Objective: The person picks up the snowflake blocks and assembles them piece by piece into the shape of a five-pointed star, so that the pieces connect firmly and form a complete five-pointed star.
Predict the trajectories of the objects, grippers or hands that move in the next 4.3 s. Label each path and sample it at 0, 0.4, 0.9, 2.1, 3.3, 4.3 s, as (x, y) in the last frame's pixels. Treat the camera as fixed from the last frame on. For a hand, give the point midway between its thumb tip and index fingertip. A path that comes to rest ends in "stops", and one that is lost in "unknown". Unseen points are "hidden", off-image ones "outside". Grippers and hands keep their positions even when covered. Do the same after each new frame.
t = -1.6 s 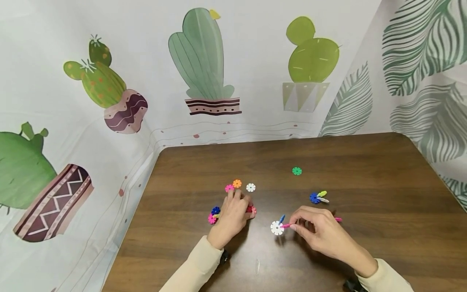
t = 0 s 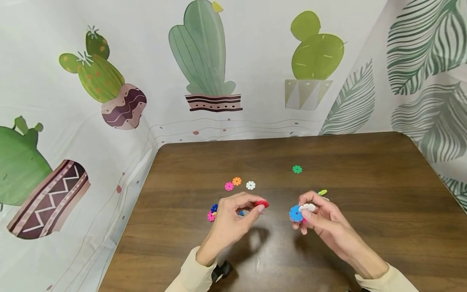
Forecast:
white, pink and light blue snowflake block cluster: (301, 213) (303, 209) (301, 208) (302, 210) (298, 213) (287, 223)
red snowflake block: (262, 204) (270, 212) (282, 215) (285, 215) (282, 218) (281, 230)
left hand: (267, 208) (274, 217) (286, 221) (290, 222) (289, 226) (294, 225)
right hand: (304, 213) (306, 209) (309, 211) (308, 213) (303, 217) (289, 225)

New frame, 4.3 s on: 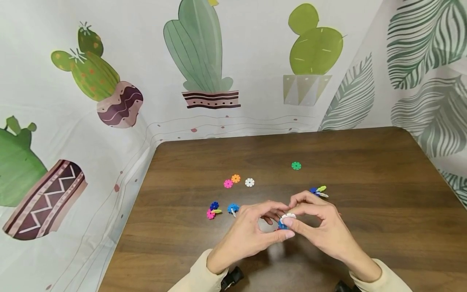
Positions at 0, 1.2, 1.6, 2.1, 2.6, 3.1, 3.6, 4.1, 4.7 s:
white, pink and light blue snowflake block cluster: (285, 221) (269, 205) (268, 205) (268, 204) (267, 203) (264, 200) (259, 193) stops
red snowflake block: (279, 228) (273, 218) (273, 218) (273, 217) (272, 217) (271, 214) (268, 207) (267, 203) (271, 204)
dark blue, yellow and white snowflake block cluster: (318, 191) (318, 191) (315, 192) (315, 192) (315, 192) (315, 192) (306, 190) (301, 192) (297, 204)
left hand: (292, 223) (275, 208) (275, 208) (276, 206) (276, 206) (272, 201) (267, 193) (265, 189) (270, 192)
right hand: (288, 223) (323, 186) (323, 187) (322, 193) (322, 197) (321, 193) (313, 192) (310, 194) (305, 206)

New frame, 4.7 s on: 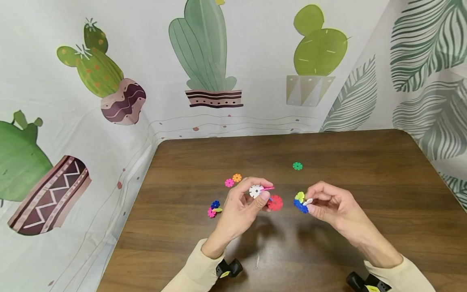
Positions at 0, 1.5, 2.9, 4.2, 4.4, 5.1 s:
white, pink and light blue snowflake block cluster: (260, 191) (264, 193) (266, 196) (261, 200) (257, 204) (258, 206)
red snowflake block: (274, 203) (282, 201) (283, 208) (279, 198) (275, 198) (274, 196)
dark blue, yellow and white snowflake block cluster: (302, 203) (290, 228) (295, 231) (296, 213) (291, 209) (291, 204)
left hand: (273, 192) (275, 196) (275, 199) (271, 201) (272, 198) (277, 199)
right hand: (308, 206) (300, 229) (302, 231) (303, 211) (300, 213) (298, 204)

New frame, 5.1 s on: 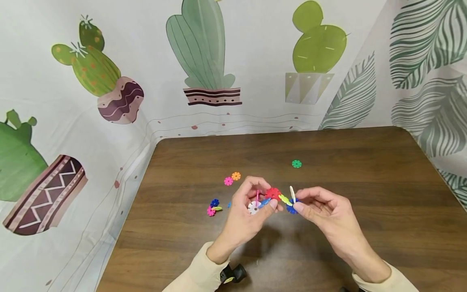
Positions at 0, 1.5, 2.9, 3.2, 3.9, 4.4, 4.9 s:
white, pink and light blue snowflake block cluster: (257, 204) (254, 208) (269, 171) (263, 173) (253, 169) (237, 158) (221, 153)
red snowflake block: (273, 195) (272, 201) (289, 176) (282, 181) (271, 179) (252, 171) (237, 165)
dark blue, yellow and white snowflake block cluster: (290, 202) (295, 206) (303, 191) (294, 197) (279, 193) (254, 187) (240, 180)
left hand: (277, 198) (279, 204) (286, 197) (294, 195) (286, 192) (264, 185) (250, 178)
right hand: (298, 203) (297, 212) (304, 202) (296, 211) (287, 209) (308, 176) (302, 165)

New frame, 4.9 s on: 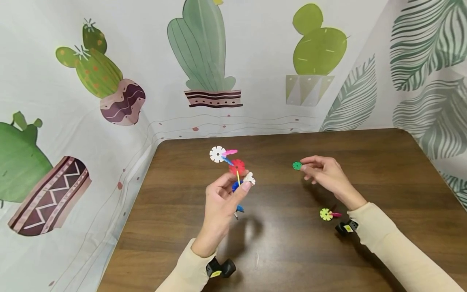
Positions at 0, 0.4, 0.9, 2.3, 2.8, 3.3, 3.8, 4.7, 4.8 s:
white, pink and light blue snowflake block cluster: (222, 155) (211, 151) (193, 149) (157, 142) stops
red snowflake block: (237, 167) (227, 163) (209, 159) (174, 152) stops
dark blue, yellow and white snowflake block cluster: (240, 182) (231, 178) (214, 174) (178, 165) (176, 165) (178, 166) stops
green snowflake block: (297, 165) (294, 164) (295, 165) hidden (283, 170) stops
orange snowflake block: (236, 178) (236, 178) (236, 178) (236, 178) (233, 179) (252, 176) (269, 176) (275, 175) (275, 175)
white snowflake block: (252, 181) (252, 181) (252, 181) (252, 181) (248, 183) (267, 184) (285, 189) hidden hidden
left hand: (250, 180) (240, 174) (223, 171) (186, 161) stops
right hand: (302, 166) (294, 164) (297, 166) (252, 180) (242, 179) (260, 179) (278, 181) (237, 188) (237, 187)

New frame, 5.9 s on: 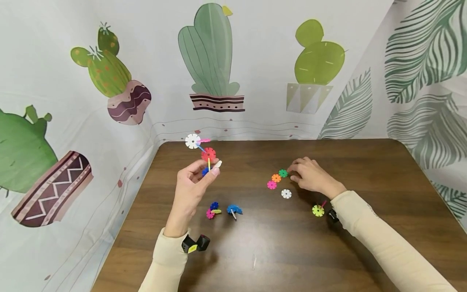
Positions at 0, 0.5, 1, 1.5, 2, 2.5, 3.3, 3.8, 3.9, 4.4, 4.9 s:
white, pink and light blue snowflake block cluster: (196, 142) (212, 145) (229, 150) (250, 155) (254, 160) (264, 162) (267, 165) stops
red snowflake block: (209, 154) (222, 159) (237, 165) (250, 171) (255, 176) (263, 180) (268, 183) stops
dark blue, yellow and white snowflake block cluster: (209, 168) (222, 172) (235, 178) (244, 184) (248, 188) (255, 191) (260, 194) stops
white snowflake block: (286, 194) (287, 194) (287, 193) (285, 176) (283, 182) (277, 191) (280, 193) stops
left hand: (218, 167) (232, 172) (244, 180) (251, 186) (257, 190) (263, 191) (269, 195) stops
right hand: (290, 176) (288, 195) (289, 196) (286, 183) (286, 189) (281, 198) (282, 201) stops

